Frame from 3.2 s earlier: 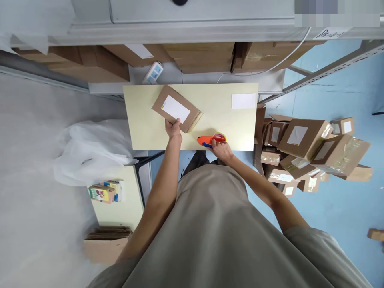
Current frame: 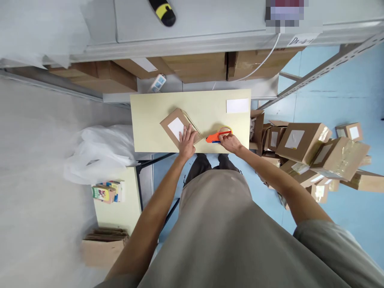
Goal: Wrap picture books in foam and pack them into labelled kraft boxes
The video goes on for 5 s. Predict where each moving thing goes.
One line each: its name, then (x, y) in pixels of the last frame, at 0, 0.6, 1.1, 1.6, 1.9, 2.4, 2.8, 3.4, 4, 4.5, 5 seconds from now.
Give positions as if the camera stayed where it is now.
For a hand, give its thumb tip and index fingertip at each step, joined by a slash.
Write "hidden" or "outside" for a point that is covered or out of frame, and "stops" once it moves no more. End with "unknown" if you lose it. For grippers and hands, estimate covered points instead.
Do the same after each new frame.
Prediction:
orange and blue tape dispenser: (218, 137) (217, 132) (211, 128) outside outside outside stops
small labelled kraft box: (180, 128) (179, 129) (176, 128) (161, 135) (161, 135) (175, 130) (177, 129) (183, 132) (184, 133) (190, 128) (196, 116)
left hand: (193, 149)/(198, 132) (192, 148)/(198, 132) (191, 148)/(198, 135) (198, 70)/(190, 13) (195, 65)/(195, 12) (183, 114)/(179, 105) (180, 103)/(178, 108) (173, 134)/(174, 133) (173, 133)/(175, 133) (175, 129)/(176, 134) (181, 133)/(180, 128)
right hand: (222, 141)/(222, 136) (217, 139)/(220, 130) (208, 133)/(214, 130) (195, 30)/(207, 22) (208, 6)/outside (205, 142)/(202, 145) (207, 138)/(198, 140) (213, 132)/(209, 134) (206, 133)/(207, 139) (210, 132)/(212, 130) (220, 131)/(217, 123)

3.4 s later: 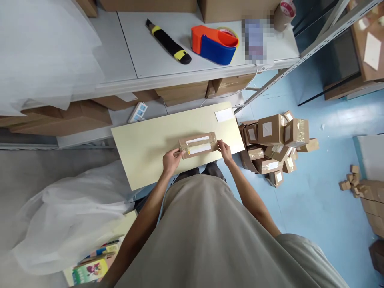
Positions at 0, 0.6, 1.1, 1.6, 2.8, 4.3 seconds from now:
small labelled kraft box: (198, 145) (198, 145) (202, 140) (199, 129) stops
white shipping label: (224, 115) (224, 115) (224, 115) (224, 115) (222, 113) (237, 110)
left hand: (183, 151)/(182, 150) (183, 151)/(184, 150) (185, 146)/(186, 151) (188, 149)/(185, 145) (220, 118)/(213, 113) (230, 119)/(230, 111)
right hand: (221, 137)/(214, 141) (213, 140)/(214, 147) (216, 139)/(215, 138) (221, 137)/(214, 131) (229, 114)/(229, 115) (243, 108)/(242, 114)

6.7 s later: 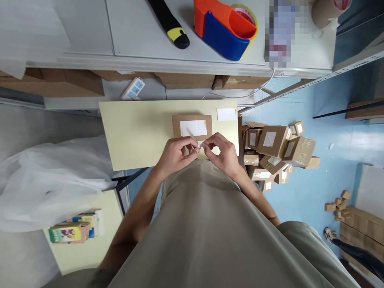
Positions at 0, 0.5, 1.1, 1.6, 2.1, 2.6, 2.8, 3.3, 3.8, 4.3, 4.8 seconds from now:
white shipping label: (194, 138) (223, 129) (279, 120) (304, 123) (311, 122) (308, 124) (294, 121) (242, 134) (204, 147) (195, 144) (195, 128)
white label backing paper: hidden (194, 133) (250, 129) (275, 128) (282, 129) (298, 126) hidden hidden hidden hidden hidden
left hand: (197, 149)/(196, 152) (175, 143)/(175, 144) (228, 137)/(228, 137) (255, 133)/(254, 134) (266, 129)/(264, 130) (265, 118)/(262, 117) (276, 120)/(265, 122) (239, 137)/(230, 141) (198, 153)/(192, 154) (184, 148)/(179, 149) (183, 130)/(183, 132)
right hand: (204, 144)/(203, 148) (244, 130)/(243, 134) (291, 123)/(283, 128) (315, 125)/(303, 129) (321, 126)/(310, 126) (312, 127)/(303, 131) (291, 128)/(287, 131) (233, 147)/(230, 149) (221, 144)/(220, 146) (207, 144)/(210, 149) (208, 129)/(207, 132)

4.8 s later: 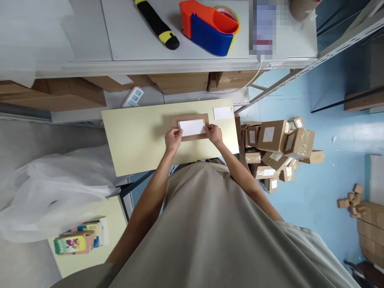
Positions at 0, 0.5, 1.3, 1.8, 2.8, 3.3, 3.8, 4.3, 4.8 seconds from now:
left hand: (182, 130)/(182, 131) (180, 130)/(181, 132) (181, 130)/(182, 132) (181, 130)/(182, 133) (181, 130)/(183, 133) (182, 133)/(182, 133) (179, 132)/(180, 132) (232, 73)/(230, 76) (260, 44)/(256, 61)
right hand: (205, 127)/(205, 131) (204, 126)/(203, 129) (204, 127)/(205, 130) (199, 120)/(200, 122) (185, 128)/(191, 129) unknown

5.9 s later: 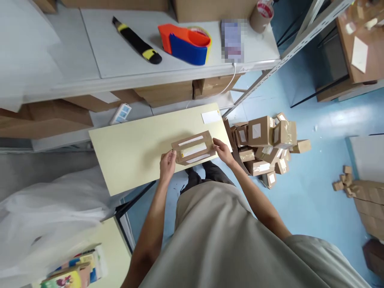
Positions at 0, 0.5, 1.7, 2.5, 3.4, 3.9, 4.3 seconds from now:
small labelled kraft box: (193, 149) (206, 159) (307, 130) hidden hidden hidden hidden
left hand: (174, 152)/(176, 153) (192, 163)/(191, 169) (302, 162)/(300, 164) (241, 171)/(243, 167) outside outside outside
right hand: (213, 146)/(210, 141) (224, 156)/(221, 156) (313, 130)/(307, 127) (257, 162)/(250, 163) (106, 284)/(112, 277) outside (73, 279)/(75, 272)

